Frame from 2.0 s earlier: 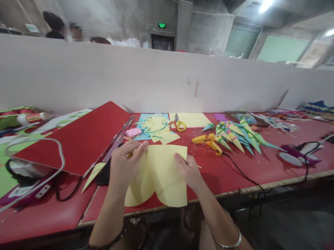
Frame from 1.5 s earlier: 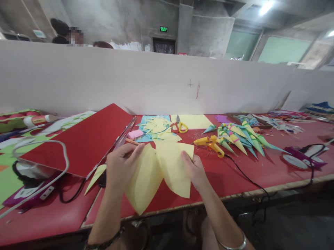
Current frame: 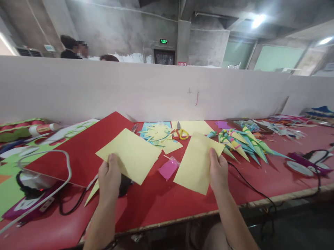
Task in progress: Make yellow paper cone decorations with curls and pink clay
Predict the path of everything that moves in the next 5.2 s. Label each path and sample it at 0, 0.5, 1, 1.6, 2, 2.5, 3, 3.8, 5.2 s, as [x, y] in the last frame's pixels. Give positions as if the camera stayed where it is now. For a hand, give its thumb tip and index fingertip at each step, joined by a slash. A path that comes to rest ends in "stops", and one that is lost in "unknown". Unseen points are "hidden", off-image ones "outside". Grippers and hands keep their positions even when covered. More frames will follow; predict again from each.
yellow paper sheet for folding: [197, 164] [198, 162] [188, 178] [181, 189] [179, 186] [183, 189] [177, 188] stops
yellow paper half sheet: [129, 154] [144, 156] stops
left hand: [115, 155]/[119, 164] [143, 158]/[132, 146] [161, 173]/[166, 167] [170, 199]/[176, 178] [173, 197]/[175, 179] [174, 202]/[177, 179] [172, 201]/[175, 178] [174, 198]/[172, 172] [177, 206]/[173, 175]
right hand: [210, 148]/[204, 149] [212, 150]/[209, 149] [196, 157]/[194, 152] [197, 181]/[181, 173] [189, 191]/[185, 195] [197, 200]/[188, 190] [181, 187]/[181, 191] [176, 180]/[176, 180] [175, 176]/[174, 177]

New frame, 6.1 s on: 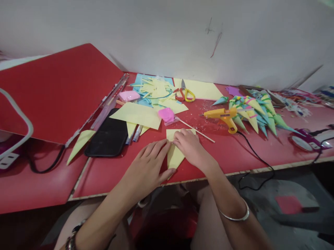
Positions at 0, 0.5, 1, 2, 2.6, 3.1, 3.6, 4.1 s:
left hand: [176, 168]/[171, 144] [175, 171]/[176, 152] [172, 175]/[176, 153] [171, 179]/[172, 149] [170, 167]/[169, 146] [170, 168]/[170, 143] [174, 175]/[179, 154] [170, 165]/[174, 143]
right hand: [174, 140]/[174, 142] [174, 140]/[174, 140] [173, 140]/[173, 139] [190, 173]/[181, 158] [184, 144]/[180, 137] [180, 137]/[182, 140] [180, 136]/[182, 140] [179, 135]/[180, 138]

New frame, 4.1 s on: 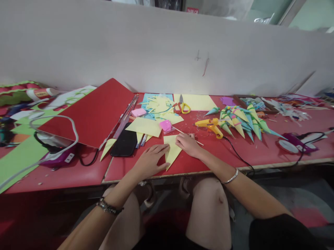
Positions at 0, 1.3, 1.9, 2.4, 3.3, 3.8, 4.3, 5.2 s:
left hand: [168, 163]/[171, 147] [167, 169]/[169, 146] [177, 179]/[176, 158] [170, 173]/[175, 171] [165, 163]/[161, 164] [161, 162]/[168, 152] [155, 169]/[168, 165] [140, 171]/[157, 168]
right hand: [176, 141]/[177, 144] [190, 145]/[187, 141] [179, 175]/[176, 159] [177, 176]/[175, 165] [174, 161]/[178, 161] [175, 160]/[179, 162] [174, 160]/[178, 161] [190, 168]/[176, 164]

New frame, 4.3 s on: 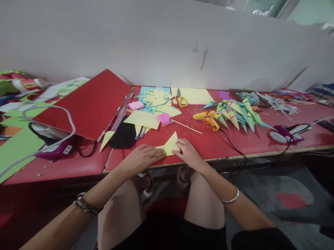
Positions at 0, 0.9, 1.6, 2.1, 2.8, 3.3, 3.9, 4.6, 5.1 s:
yellow paper sheet for folding: [170, 146] [168, 147] [166, 147] [171, 148] [172, 147] [171, 148] [164, 147] stops
narrow yellow paper strip: hidden hidden hidden hidden hidden hidden [179, 147] [187, 147] [210, 139]
left hand: [154, 159]/[167, 155] [139, 162]/[155, 159] [140, 165]/[155, 159] [164, 151]/[166, 148] [165, 148]/[166, 142] [166, 149]/[167, 144] [169, 154]/[173, 146] [174, 180]/[179, 151] [171, 185]/[184, 156]
right hand: [172, 151]/[176, 153] [187, 158]/[174, 154] [171, 155]/[167, 140] [174, 141]/[168, 146] [174, 137]/[171, 136] [175, 139]/[172, 138] [179, 142]/[176, 140] [189, 150]/[184, 151] [210, 142]/[205, 140]

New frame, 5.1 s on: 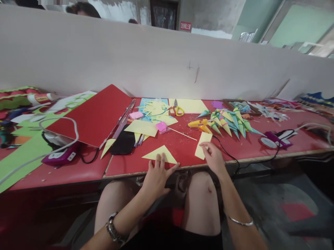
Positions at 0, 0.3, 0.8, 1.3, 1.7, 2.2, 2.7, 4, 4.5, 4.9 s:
yellow paper sheet for folding: [161, 154] [161, 154] [164, 156] [162, 157] [165, 157] [165, 166] [164, 160] stops
narrow yellow paper strip: [203, 145] [226, 124] [182, 126] [154, 112] stops
left hand: [169, 191]/[180, 162] [169, 189]/[179, 162] [164, 161]/[160, 147] [161, 162]/[157, 144] [156, 163]/[159, 163] [157, 170]/[164, 168] [155, 168]/[159, 167] [152, 161]/[154, 162] [153, 161]/[156, 161] [153, 165]/[160, 158]
right hand: [204, 148]/[200, 146] [225, 130]/[224, 124] [184, 130]/[179, 127] [155, 111]/[156, 110] [164, 125]/[153, 125] [176, 169]/[166, 166] [174, 165]/[170, 165] [172, 155]/[174, 158] stops

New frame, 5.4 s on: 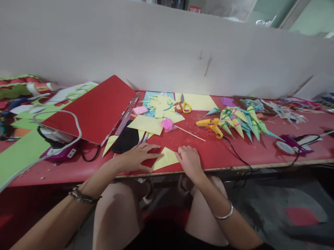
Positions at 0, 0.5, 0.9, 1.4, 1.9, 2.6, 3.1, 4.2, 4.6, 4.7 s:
yellow paper sheet for folding: [166, 158] [169, 157] [167, 159] [168, 158] [166, 161] [168, 156] [173, 153] [176, 152] [173, 148] [173, 146]
left hand: [152, 170]/[164, 156] [151, 170]/[164, 154] [151, 171]/[164, 154] [150, 171]/[164, 153] [156, 175]/[165, 162] [166, 154]/[167, 158] [168, 140]/[166, 142] [172, 141]/[165, 149] [168, 141]/[160, 149] [167, 141]/[160, 148]
right hand: [177, 152]/[179, 155] [163, 178]/[154, 172] [180, 172]/[169, 165] [196, 167]/[185, 161] [174, 173]/[170, 162] [171, 155]/[170, 156] [173, 144]/[176, 151] [176, 141]/[175, 143] [189, 139]/[189, 142] [193, 134]/[191, 138]

